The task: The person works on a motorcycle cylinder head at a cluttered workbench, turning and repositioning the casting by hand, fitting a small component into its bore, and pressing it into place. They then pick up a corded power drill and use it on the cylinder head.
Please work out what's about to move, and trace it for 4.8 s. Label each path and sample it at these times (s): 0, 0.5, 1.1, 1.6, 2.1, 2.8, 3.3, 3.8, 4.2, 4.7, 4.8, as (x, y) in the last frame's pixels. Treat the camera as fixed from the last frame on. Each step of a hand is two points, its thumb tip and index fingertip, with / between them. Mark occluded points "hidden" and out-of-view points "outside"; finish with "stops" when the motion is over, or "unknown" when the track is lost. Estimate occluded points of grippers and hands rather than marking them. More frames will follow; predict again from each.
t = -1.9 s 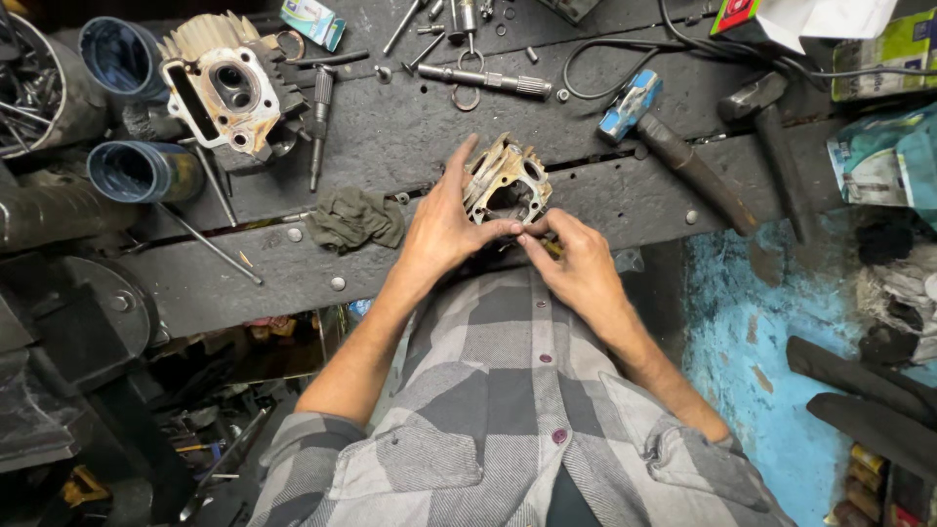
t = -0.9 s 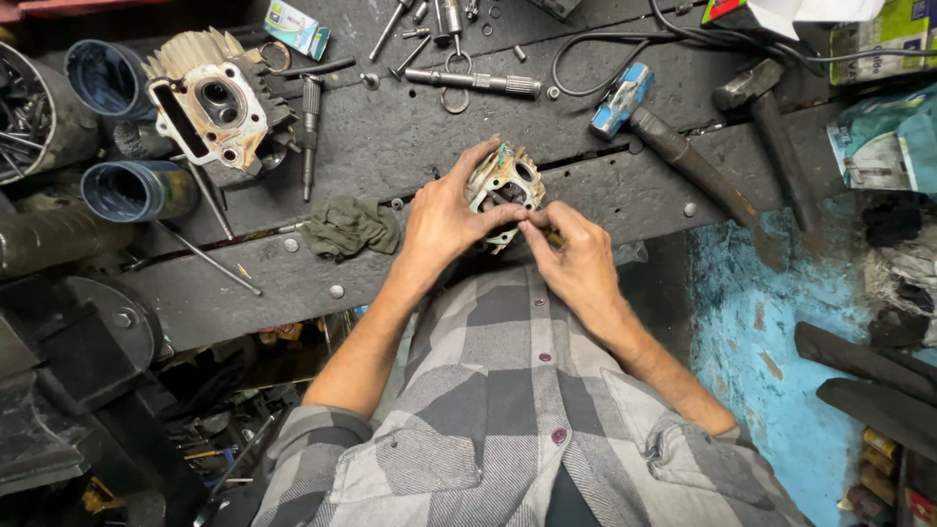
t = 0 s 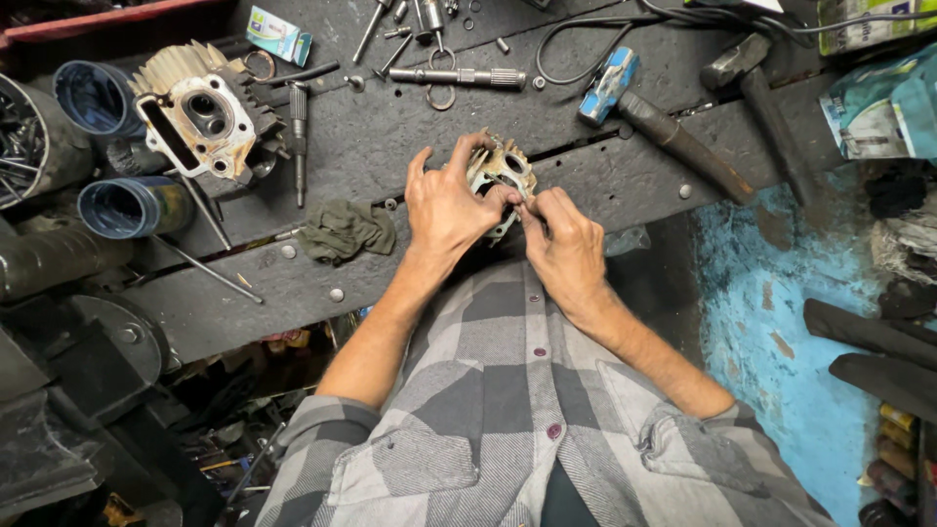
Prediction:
finned cylinder head with curved intake pipe: (498, 187) (496, 195) (500, 192) (504, 214) (505, 217) (513, 211) (514, 211) (520, 207) stops
thin metal scraper with yellowish handle: (542, 225) (541, 233) (549, 224) (555, 242) (570, 245) (562, 241) (568, 232) (560, 244) stops
left hand: (520, 189)/(486, 139) (517, 218)/(496, 140) (531, 199)/(490, 143) (539, 201)/(491, 156) (484, 208)/(470, 152) (535, 225)/(490, 151) (550, 202)/(503, 161) (535, 233)/(512, 152) (546, 212)/(508, 155) (545, 223)/(513, 162) (548, 220)/(511, 160)
right hand: (525, 210)/(535, 209) (516, 224)/(532, 221) (529, 211)/(544, 212) (537, 220)/(553, 226) (546, 234)/(558, 234) (537, 232)/(555, 229) (549, 217)/(566, 223) (540, 234)/(556, 236) (545, 225)/(562, 229) (544, 233)/(561, 235) (546, 234)/(563, 238)

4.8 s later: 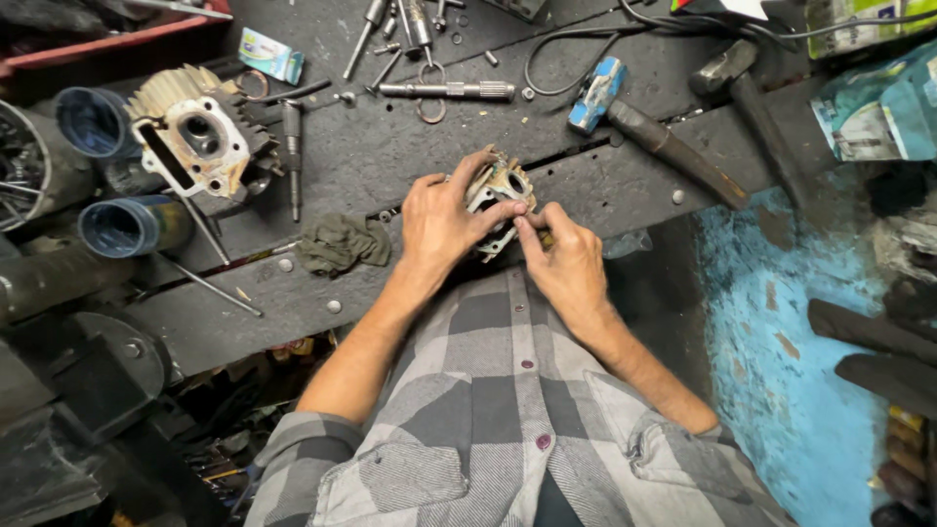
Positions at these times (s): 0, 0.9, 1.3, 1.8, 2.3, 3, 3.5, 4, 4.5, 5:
finned cylinder head with curved intake pipe: (496, 203) (498, 208) (499, 209) (503, 211) (512, 217) (540, 216) (546, 223) (542, 230) (539, 231) (525, 233)
thin metal scraper with yellowish handle: (542, 234) (550, 235) (542, 248) (545, 247) (565, 247) (596, 246) (616, 234) (614, 242) (609, 220) (608, 221)
left hand: (523, 209)/(485, 150) (525, 204)/(483, 153) (524, 228)/(492, 166) (526, 222)/(495, 161) (539, 223)/(500, 168) (585, 256)/(533, 191) (582, 229)/(523, 194) (587, 241)/(533, 198) (582, 228)/(533, 186) (576, 227)/(534, 189)
right hand: (521, 223)/(538, 227) (527, 224)/(542, 228) (524, 232)/(541, 232) (523, 236)/(535, 232) (539, 239)/(554, 238) (595, 252)/(603, 242) (601, 243)/(613, 233) (592, 245)/(601, 231) (593, 237)/(606, 224) (588, 236)/(600, 227)

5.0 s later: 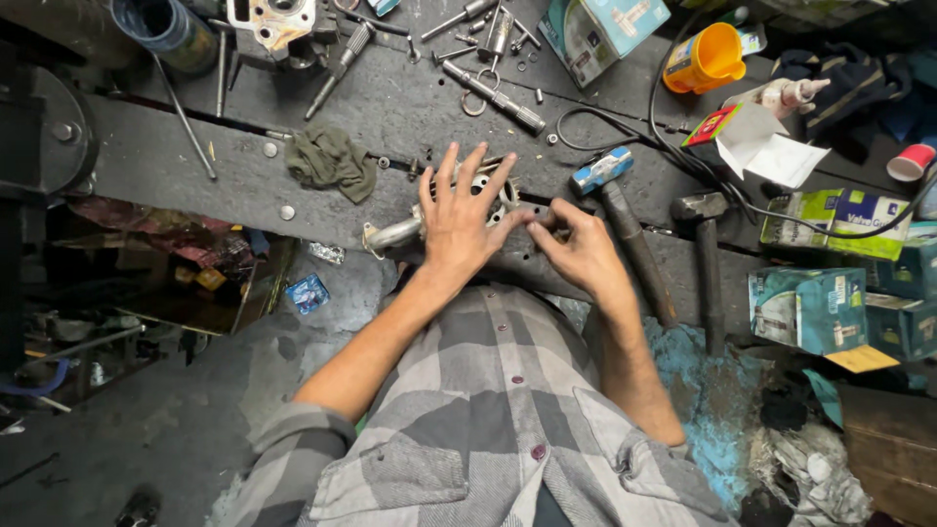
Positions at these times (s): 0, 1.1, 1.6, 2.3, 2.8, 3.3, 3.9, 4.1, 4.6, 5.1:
finned cylinder head with curved intake pipe: (483, 193) (474, 198) (476, 202) (469, 200) (480, 200) (476, 218) (496, 248) (488, 246) (475, 243) (470, 243)
thin metal scraper with yellowish handle: (552, 228) (517, 249) (521, 253) (549, 242) (550, 253) (571, 256) (553, 283) (546, 290) (539, 273) (538, 284)
left hand: (525, 215)/(509, 155) (473, 243)/(447, 154) (484, 247)/(449, 177) (490, 255)/(438, 188) (506, 251)/(459, 191) (499, 254)/(443, 207) (531, 274)/(484, 237) (525, 279)/(481, 226) (517, 268)/(465, 218) (519, 281)/(473, 220)
right hand: (530, 232)/(543, 232) (504, 245)/(517, 249) (503, 248)/(516, 253) (534, 239)/(541, 239) (536, 248)/(542, 238) (557, 259)/(560, 243) (539, 288)/(548, 276) (530, 294)/(539, 286) (524, 277)/(539, 273) (521, 286)/(535, 280)

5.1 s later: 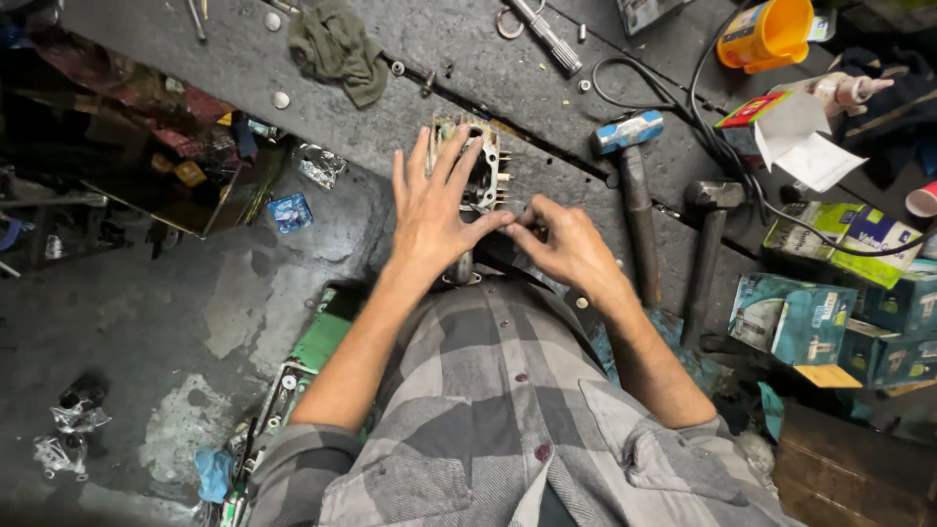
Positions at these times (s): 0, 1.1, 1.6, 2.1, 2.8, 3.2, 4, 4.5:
thin metal scraper with yellowish handle: (531, 227) (546, 204) (542, 202) (509, 206) (504, 197) (503, 177) (500, 194) (505, 177)
left hand: (512, 220)/(478, 142) (524, 197)/(479, 127) (518, 199)/(478, 131) (480, 199)/(411, 136) (476, 198)/(425, 133) (473, 180)/(422, 133) (474, 193)/(421, 135) (476, 175)/(424, 134)
right hand: (513, 225)/(529, 223) (527, 206)/(540, 205) (524, 203)/(534, 201) (488, 215)/(506, 206) (481, 206)/(489, 188) (483, 190)/(499, 178) (478, 201)/(496, 187) (485, 188)/(501, 173)

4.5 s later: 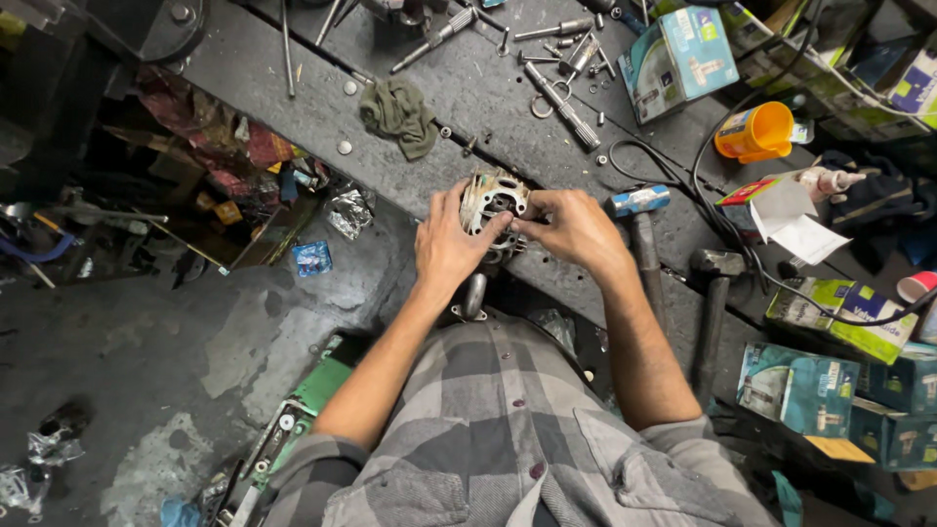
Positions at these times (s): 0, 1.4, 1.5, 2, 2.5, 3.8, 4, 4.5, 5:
finned cylinder head with curved intake pipe: (495, 212) (497, 213) (496, 211) (493, 218) (482, 228) (486, 227) (489, 229) (498, 228) (499, 187)
thin metal scraper with yellowish handle: (534, 220) (527, 213) (525, 219) (544, 238) (506, 243) (523, 223) (553, 209) (605, 267) (607, 287)
left hand: (508, 216)/(466, 181) (509, 196)/(482, 166) (503, 204)/(481, 158) (502, 303)/(445, 233) (428, 240)/(442, 217) (449, 255)/(446, 218) (456, 264)/(445, 212) (487, 258)/(473, 187) (484, 161)/(459, 162)
right hand: (516, 227)/(530, 216) (512, 213)/(526, 207) (507, 223)/(520, 218) (535, 250)/(550, 242) (493, 255)/(499, 239) (497, 241)/(506, 228) (527, 217)/(540, 210) (583, 265)/(592, 259) (589, 286)/(597, 282)

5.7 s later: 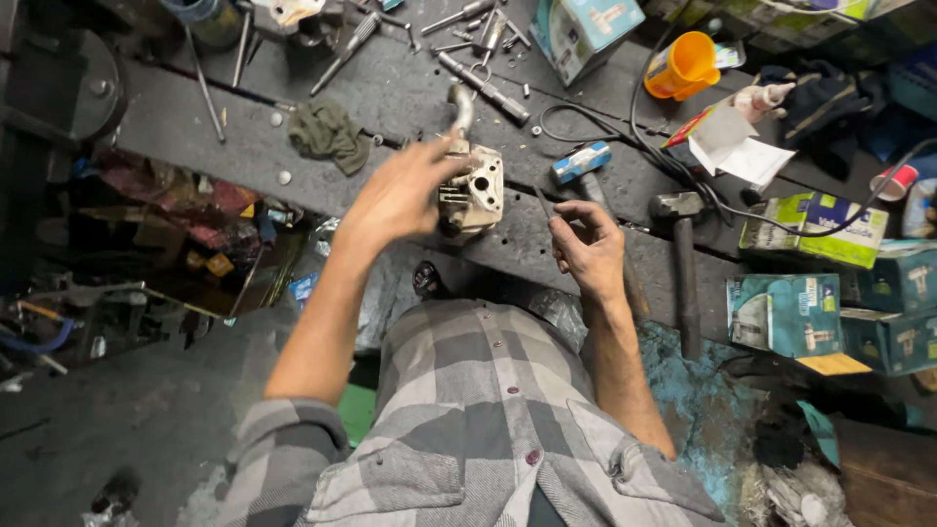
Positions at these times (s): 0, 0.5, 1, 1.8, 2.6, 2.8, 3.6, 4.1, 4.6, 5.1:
finned cylinder head with curved intake pipe: (470, 187) (477, 173) (470, 164) (481, 160) (484, 156) (487, 157) (478, 153) stops
thin metal scraper with yellowish handle: (555, 221) (531, 208) (517, 194) (544, 160) (520, 156) (533, 156) (501, 179) (490, 168) (485, 169) (490, 162)
left hand: (422, 212)/(468, 162) (482, 222)/(463, 132) (476, 215)/(458, 125) (481, 211)/(463, 124) (479, 201)/(465, 120) (478, 198)/(468, 117) (468, 213)/(465, 117) (475, 211)/(465, 105) stops
right hand: (553, 224)/(558, 214) (518, 214)/(530, 206) (515, 191)/(524, 184) (537, 163)/(551, 156) (508, 165)/(532, 163) (512, 159)/(537, 159) (495, 167)/(515, 163) (485, 160)/(505, 156) stops

